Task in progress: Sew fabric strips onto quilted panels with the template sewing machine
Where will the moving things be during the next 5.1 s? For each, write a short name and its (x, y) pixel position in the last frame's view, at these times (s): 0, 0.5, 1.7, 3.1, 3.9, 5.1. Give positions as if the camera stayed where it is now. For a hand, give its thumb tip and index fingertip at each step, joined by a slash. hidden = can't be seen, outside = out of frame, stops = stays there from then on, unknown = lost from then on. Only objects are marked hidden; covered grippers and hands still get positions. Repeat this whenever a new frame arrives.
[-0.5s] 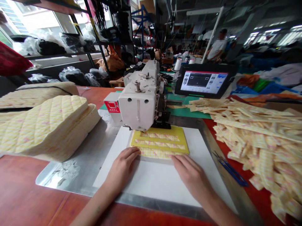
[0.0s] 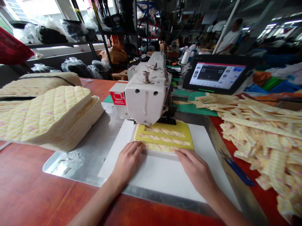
yellow fabric strip: hidden hidden outside (180, 194) (172, 134) (172, 135)
left hand: (140, 151)/(147, 147) (140, 155)/(145, 149) (144, 162)/(148, 154) (173, 165)/(168, 164) (134, 155)/(138, 156) (146, 140)/(149, 137)
right hand: (183, 158)/(174, 151) (182, 160)/(173, 155) outside (174, 162)/(172, 165) (154, 135)/(145, 135) (159, 137)/(152, 135)

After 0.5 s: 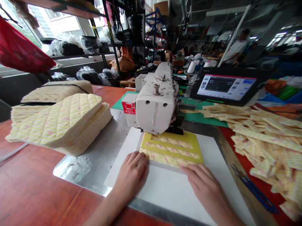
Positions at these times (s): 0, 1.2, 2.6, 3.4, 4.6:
yellow fabric strip: hidden outside (189, 214) (179, 144) (180, 145)
left hand: (146, 165)/(151, 159) (150, 172)/(154, 164) (181, 179)/(176, 178) (140, 165)/(144, 166) (152, 149)/(155, 145)
right hand: (190, 173)/(181, 168) outside (183, 176)/(180, 178) (160, 144)/(150, 144) (166, 147)/(158, 144)

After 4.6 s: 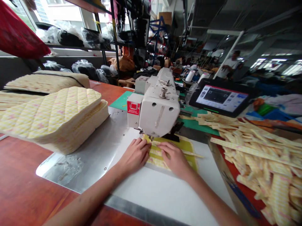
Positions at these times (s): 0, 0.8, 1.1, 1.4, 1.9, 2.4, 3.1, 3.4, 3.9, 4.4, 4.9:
yellow quilted panel: (169, 156) (165, 152) (168, 154) (168, 157) (133, 142) stops
yellow fabric strip: (177, 149) (173, 146) (177, 150) (172, 147) (158, 144) (142, 139) (139, 139) (138, 138) (135, 135) (134, 136) (136, 138)
left hand: (149, 151)/(152, 148) (145, 149)/(145, 151) (149, 152)/(150, 152) (146, 165)/(146, 165) (161, 171)/(165, 171) (161, 161)/(159, 157) (160, 155)/(160, 152) (159, 150)/(159, 151) (152, 149)/(149, 150) (146, 146)/(154, 145) (144, 149)/(155, 144)
right hand: (163, 150)/(155, 147) (163, 147)/(155, 146) (165, 151)/(158, 148) (181, 151)/(175, 148) (182, 154)/(180, 158) (164, 158)/(159, 155) (160, 155)/(157, 155) (160, 152)/(158, 152) (162, 153)/(161, 151) (161, 153)/(160, 152) (158, 153)/(154, 146)

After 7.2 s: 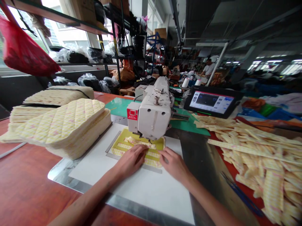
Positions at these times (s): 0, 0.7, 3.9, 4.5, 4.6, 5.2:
yellow quilted panel: (138, 150) (164, 157) hidden hidden hidden hidden
yellow quilted panel: (59, 119) (59, 119) (166, 174) (167, 158) stops
yellow fabric strip: (140, 143) (163, 149) hidden hidden hidden hidden
left hand: (145, 156)/(150, 150) (136, 188)/(138, 185) (141, 197)/(150, 192) (145, 170)/(152, 167) (145, 170)/(151, 167) (145, 170)/(149, 168)
right hand: (163, 155)/(157, 153) (194, 161)/(192, 160) unknown

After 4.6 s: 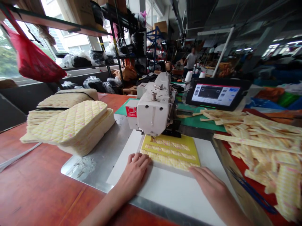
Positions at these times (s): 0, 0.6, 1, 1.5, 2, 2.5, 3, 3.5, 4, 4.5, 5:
yellow fabric strip: (257, 144) (257, 144) (277, 149) (267, 150) (181, 199) (181, 213) (181, 219) (179, 222) (180, 221) (180, 220) (185, 215)
left hand: (147, 165)/(153, 162) (148, 165)/(151, 163) (149, 165)/(151, 161) (153, 170)/(157, 168) (165, 160)/(164, 162) (173, 171)/(168, 164) (170, 170)/(167, 168) (171, 173)/(169, 174) (171, 173)/(166, 170) (171, 173)/(166, 169) (170, 170)/(169, 169)
right hand: (201, 178)/(189, 170) (205, 172)/(200, 171) (261, 144)/(253, 143) (277, 163)/(259, 158) (173, 216)/(168, 214) (171, 166)/(173, 163) (170, 170)/(171, 167) (172, 173)/(172, 173) (173, 173)/(172, 175) (171, 170)/(168, 173) (174, 167)/(171, 169)

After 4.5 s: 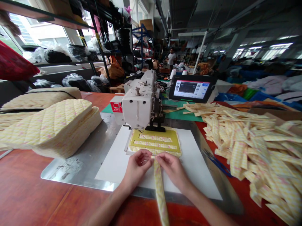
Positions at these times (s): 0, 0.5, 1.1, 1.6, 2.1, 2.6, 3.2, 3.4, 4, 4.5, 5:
yellow quilted panel: (155, 143) (155, 143) (155, 143) (153, 144) (154, 144) (156, 143) (154, 141) (155, 142) (156, 144) (131, 140) (131, 140)
yellow fabric strip: (159, 191) (163, 185) (154, 133) (149, 132) (153, 132) (156, 134) (158, 134) (160, 135) (159, 136) (136, 135) (125, 132)
left hand: (156, 159)/(152, 157) (155, 157)/(154, 157) (132, 145)/(135, 145) (134, 143)/(139, 140) (138, 145)/(143, 139) (139, 143)/(142, 140) (133, 143)/(137, 141) (135, 145)/(139, 143) (137, 157)/(140, 157) (140, 152)/(146, 147) (139, 142)/(142, 141)
right hand: (156, 157)/(154, 161) (158, 154)/(156, 156) (144, 138)/(141, 140) (145, 144)/(137, 136) (147, 142)/(140, 137) (151, 142)/(144, 137) (149, 138)/(142, 137) (151, 141)/(144, 139) (170, 139)/(167, 139) (151, 137)/(154, 141) (142, 140)/(142, 140)

